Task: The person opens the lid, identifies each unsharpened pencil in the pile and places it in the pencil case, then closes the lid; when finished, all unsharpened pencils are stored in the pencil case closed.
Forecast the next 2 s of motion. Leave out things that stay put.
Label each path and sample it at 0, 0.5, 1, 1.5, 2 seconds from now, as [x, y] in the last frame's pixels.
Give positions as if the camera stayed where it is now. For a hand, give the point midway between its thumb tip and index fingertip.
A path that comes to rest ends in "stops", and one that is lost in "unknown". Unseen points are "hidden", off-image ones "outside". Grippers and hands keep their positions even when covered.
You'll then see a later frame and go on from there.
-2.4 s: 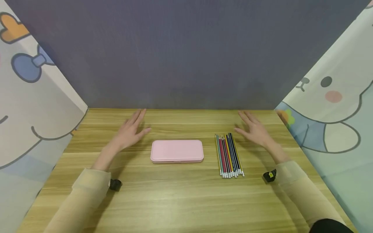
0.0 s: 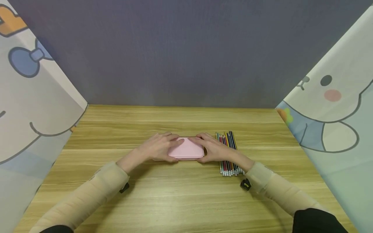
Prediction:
left hand: [179, 153] [179, 152] [179, 147] [174, 140] [164, 129]
right hand: [192, 151] [192, 151] [194, 149] [196, 147] [199, 143]

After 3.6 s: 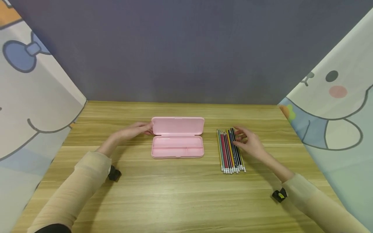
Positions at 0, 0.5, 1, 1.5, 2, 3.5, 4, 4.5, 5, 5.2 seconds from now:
yellow unsharpened pencil: [240, 152] [240, 152] [240, 152] [240, 152] [240, 152] [241, 151] [244, 151] [243, 145] [236, 133] [231, 128]
right hand: [237, 136] [242, 141] [242, 143] [241, 143] [242, 143] [241, 146] [244, 147] [244, 140] [239, 128] [231, 123]

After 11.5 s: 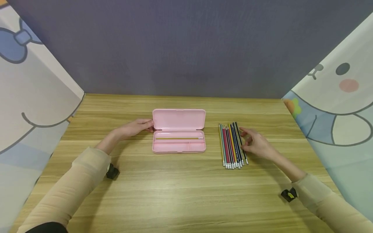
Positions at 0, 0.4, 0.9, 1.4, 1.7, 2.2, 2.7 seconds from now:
black unsharpened pencil: [242, 143] [246, 143] [247, 140] [246, 136] [242, 131] [231, 120] [215, 114]
right hand: [243, 139] [248, 139] [247, 137] [247, 132] [241, 128] [231, 118] [215, 112]

